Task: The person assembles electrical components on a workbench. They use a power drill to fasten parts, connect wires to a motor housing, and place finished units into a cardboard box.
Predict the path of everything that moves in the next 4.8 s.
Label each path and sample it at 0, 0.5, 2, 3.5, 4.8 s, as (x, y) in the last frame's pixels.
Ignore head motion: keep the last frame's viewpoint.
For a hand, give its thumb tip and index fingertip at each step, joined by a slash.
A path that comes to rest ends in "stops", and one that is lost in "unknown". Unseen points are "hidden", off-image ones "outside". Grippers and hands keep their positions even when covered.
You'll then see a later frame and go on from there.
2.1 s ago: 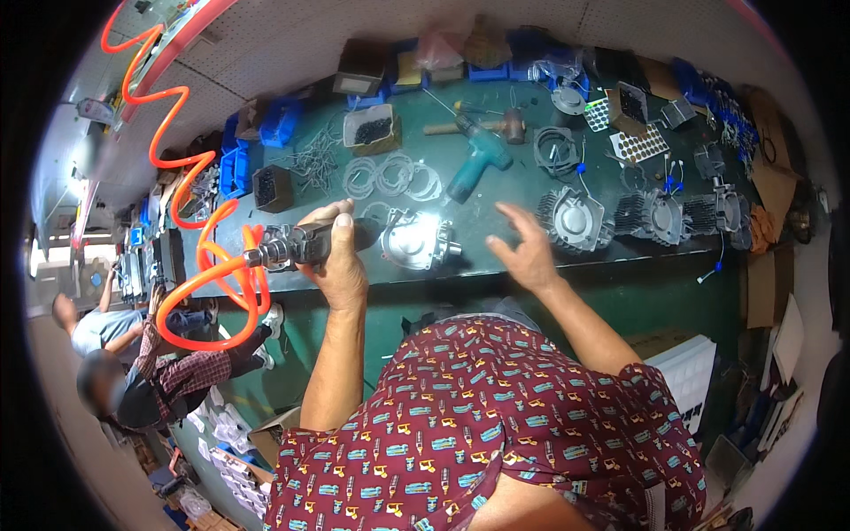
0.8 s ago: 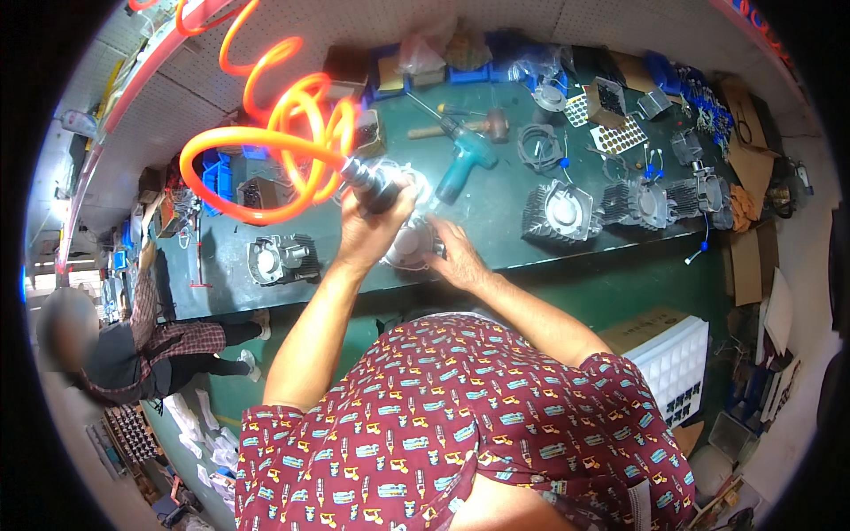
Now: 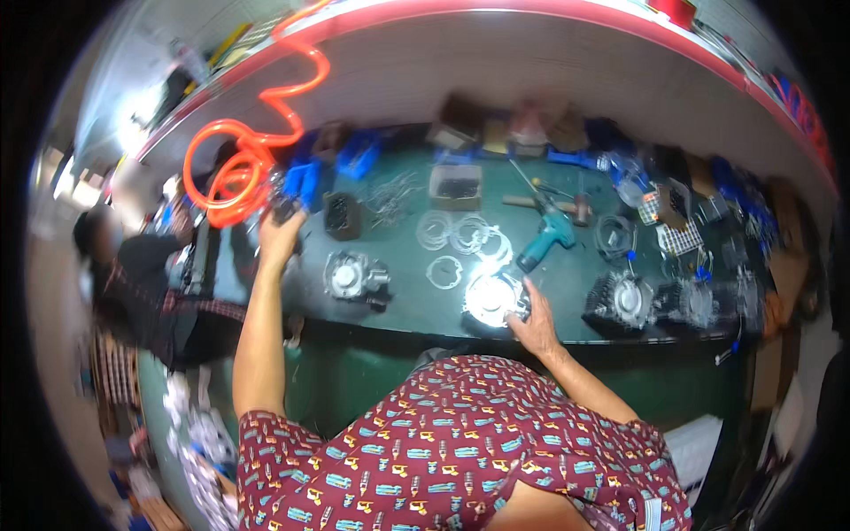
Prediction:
pneumatic screwdriver with orange coiled hose: (282, 206) (296, 274) hidden hidden hidden
finned metal motor housing: (688, 301) (688, 301) (688, 301) (688, 301) (698, 272)
white wire with blue grommet: (631, 256) (631, 256) hidden (649, 165) (639, 321)
bunch of white wires with blue grommets: (703, 273) (703, 273) (703, 273) (689, 237) (695, 235)
left hand: (303, 215)/(296, 208) (303, 280)/(299, 272) (615, 235)/(616, 215) (645, 177)/(641, 174) (649, 318)/(645, 320)
right hand: (509, 316)/(527, 280) (550, 426)/(566, 420) (597, 459)/(598, 459) (669, 254)/(681, 240) (675, 255)/(674, 249)

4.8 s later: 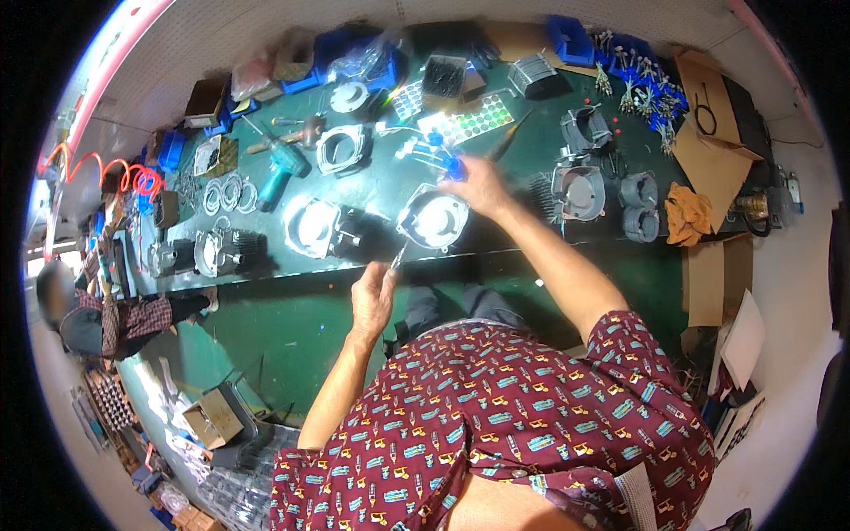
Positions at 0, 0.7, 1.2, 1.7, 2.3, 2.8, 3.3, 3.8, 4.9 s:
finned metal motor housing: (433, 218) (436, 218) (437, 217) (436, 218) (436, 219) (437, 219) (437, 217) (454, 227) (444, 231)
white wire with blue grommet: (390, 272) (387, 272) (384, 279) (390, 281) (407, 284) (406, 286) (410, 285) (430, 255) (408, 283)
bunch of white wires with blue grommets: (445, 157) (437, 155) (437, 156) (432, 156) (434, 157) (434, 158) (435, 158) (466, 166) (435, 171)
left hand: (391, 272)/(390, 274) (397, 255)/(398, 259) (400, 251)/(401, 260) (408, 248)/(405, 260) (414, 245)/(411, 254) (408, 242)/(411, 250) (411, 244)/(415, 249) (435, 244)/(433, 247) (421, 258)/(419, 263)

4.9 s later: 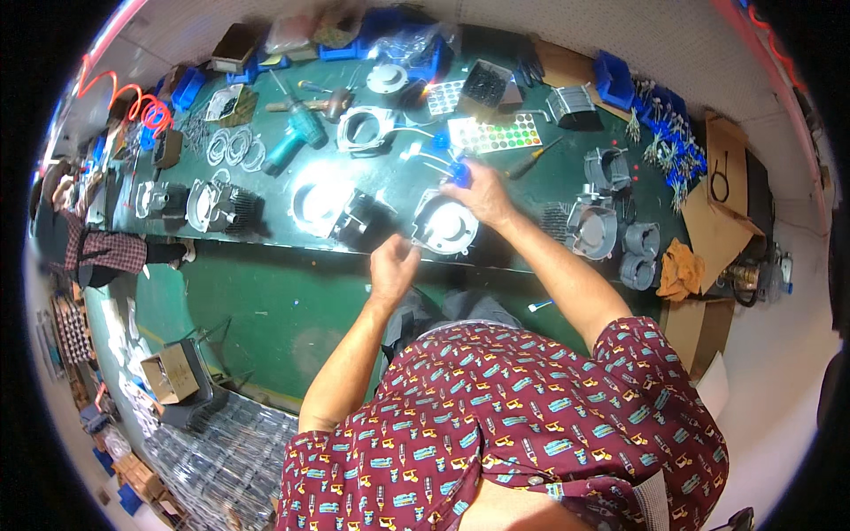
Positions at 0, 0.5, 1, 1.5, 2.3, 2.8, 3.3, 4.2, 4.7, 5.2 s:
white wire with blue grommet: (396, 269) (383, 278) (392, 272) (382, 281) (403, 278) (383, 278) (392, 279) (408, 280) stops
white wire with blue grommet: hidden hidden hidden hidden hidden hidden hidden (252, 232) (270, 228) (276, 235)
bunch of white wires with blue grommets: (450, 162) (451, 163) (454, 162) (453, 161) (451, 161) (451, 162) (478, 137) (418, 171) (375, 159) (347, 143)
left hand: (413, 247)/(411, 252) (412, 248)/(410, 255) (413, 245)/(409, 252) (413, 243)/(411, 252) (413, 245)/(412, 255) (414, 246)/(408, 255) (399, 250)/(392, 236) (262, 223)/(265, 227) (274, 227)/(276, 226) (284, 229)/(286, 231)
right hand: (443, 188)/(458, 180) (442, 189)/(458, 181) (446, 189)/(457, 179) (444, 187)/(456, 178) (441, 186)/(452, 176) (440, 188)/(452, 178) (474, 155)/(468, 145) (380, 192)/(392, 194) (361, 195)/(379, 183) (357, 173)/(362, 154)

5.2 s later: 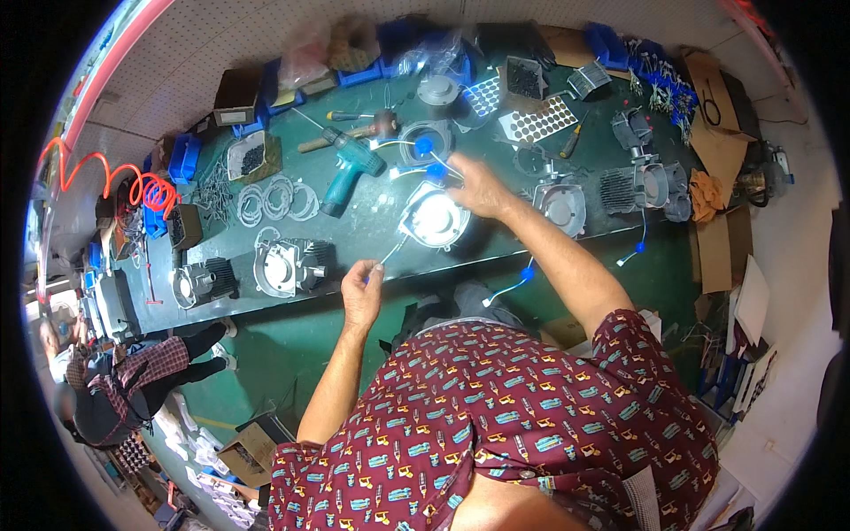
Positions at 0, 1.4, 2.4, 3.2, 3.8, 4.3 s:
white wire with blue grommet: (371, 275) (391, 259) (404, 287) (381, 278) (360, 252) (374, 243)
left hand: (379, 266)/(380, 268) (412, 241)/(409, 248) (405, 242)/(407, 246) (378, 290)/(372, 285) (369, 259)/(378, 265) (379, 260)/(388, 265)

